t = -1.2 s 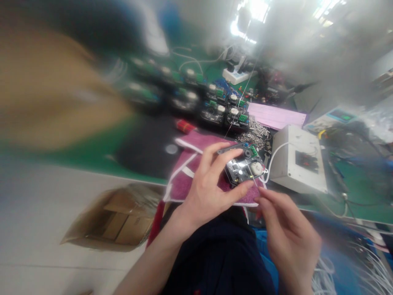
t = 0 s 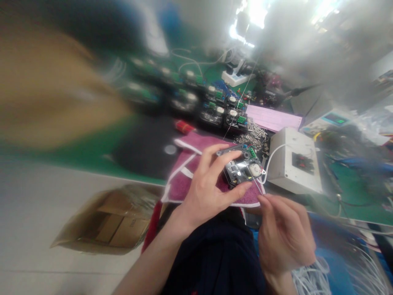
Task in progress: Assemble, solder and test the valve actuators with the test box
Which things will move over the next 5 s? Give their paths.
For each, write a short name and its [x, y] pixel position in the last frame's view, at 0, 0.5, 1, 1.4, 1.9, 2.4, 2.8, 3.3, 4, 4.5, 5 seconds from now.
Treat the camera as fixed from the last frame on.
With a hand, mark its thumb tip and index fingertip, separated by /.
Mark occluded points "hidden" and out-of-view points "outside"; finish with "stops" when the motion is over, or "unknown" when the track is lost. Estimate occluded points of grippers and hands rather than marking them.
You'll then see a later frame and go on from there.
black valve actuator with circuit board and metal valve: [241, 166] [241, 167] [241, 168] [241, 168] [240, 169] [239, 169] [239, 169] [239, 172] stops
thin metal hex key: [257, 185] [258, 187] [258, 186] [261, 190] [261, 191] [259, 189] [259, 190] [259, 193] stops
left hand: [247, 184]/[240, 154] [247, 185]/[241, 156] [247, 185]/[240, 156] [248, 187]/[240, 157] [248, 188]/[240, 158] [248, 188]/[240, 157] [247, 189]/[240, 158] [247, 191]/[241, 161] [247, 192]/[241, 163] [246, 193]/[241, 164] [245, 190]/[240, 162]
right hand: [262, 199]/[265, 197] [269, 194]/[262, 200] [258, 209]/[266, 197] [268, 212]/[269, 203] [269, 202]/[271, 198] [267, 207]/[266, 202] [267, 205]/[265, 198] [265, 204]/[262, 206] [265, 204]/[263, 208] [263, 208]/[264, 207] [267, 206]/[258, 221]

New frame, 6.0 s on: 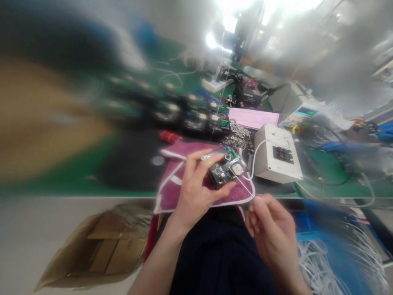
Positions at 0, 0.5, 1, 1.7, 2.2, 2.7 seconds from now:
black valve actuator with circuit board and metal valve: [225, 167] [228, 159] [233, 159] [239, 160] [235, 161] [228, 155]
thin metal hex key: [245, 187] [303, 170] [297, 171] hidden hidden hidden
left hand: [231, 184]/[220, 157] [237, 170]/[216, 140] unknown
right hand: [258, 203]/[255, 217] [311, 174]/[309, 177] [307, 175]/[306, 176] [231, 183]/[256, 152] [250, 155]/[246, 146] unknown

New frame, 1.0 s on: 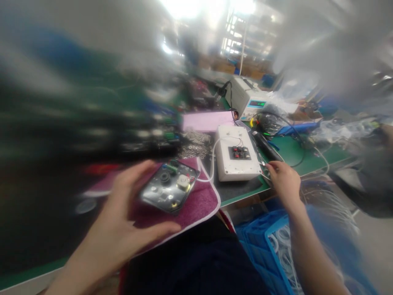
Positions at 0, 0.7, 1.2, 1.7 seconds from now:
black valve actuator with circuit board and metal valve: [175, 181] [185, 179] [182, 181] [181, 173]
right hand: [271, 166]/[271, 166] [177, 212]/[207, 162] [194, 171]/[198, 157] unknown

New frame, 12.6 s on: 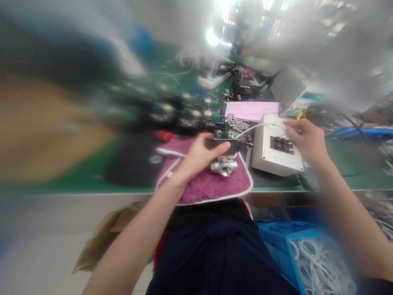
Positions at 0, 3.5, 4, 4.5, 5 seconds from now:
black valve actuator with circuit board and metal valve: [224, 150] [238, 153] [230, 159] stops
left hand: [228, 144]/[216, 136] [239, 168]/[228, 140] [226, 180]/[222, 143] stops

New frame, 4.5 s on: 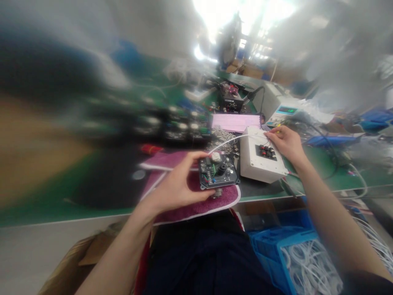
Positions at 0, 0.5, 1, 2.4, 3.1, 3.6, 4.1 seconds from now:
black valve actuator with circuit board and metal valve: [219, 172] [217, 172] [216, 172] [213, 161] [220, 167] [219, 165] [215, 157]
left hand: [214, 193]/[209, 157] [213, 193]/[209, 157] [213, 194]/[208, 156] [228, 177]/[206, 144] [217, 165]/[220, 157] [217, 159]/[216, 150] [213, 151]/[214, 145]
right hand: [267, 134]/[270, 134] [268, 136]/[269, 134] [233, 178]/[235, 160] [224, 158]/[224, 147] [232, 163]/[229, 151] [226, 158]/[224, 146] [222, 150]/[223, 137]

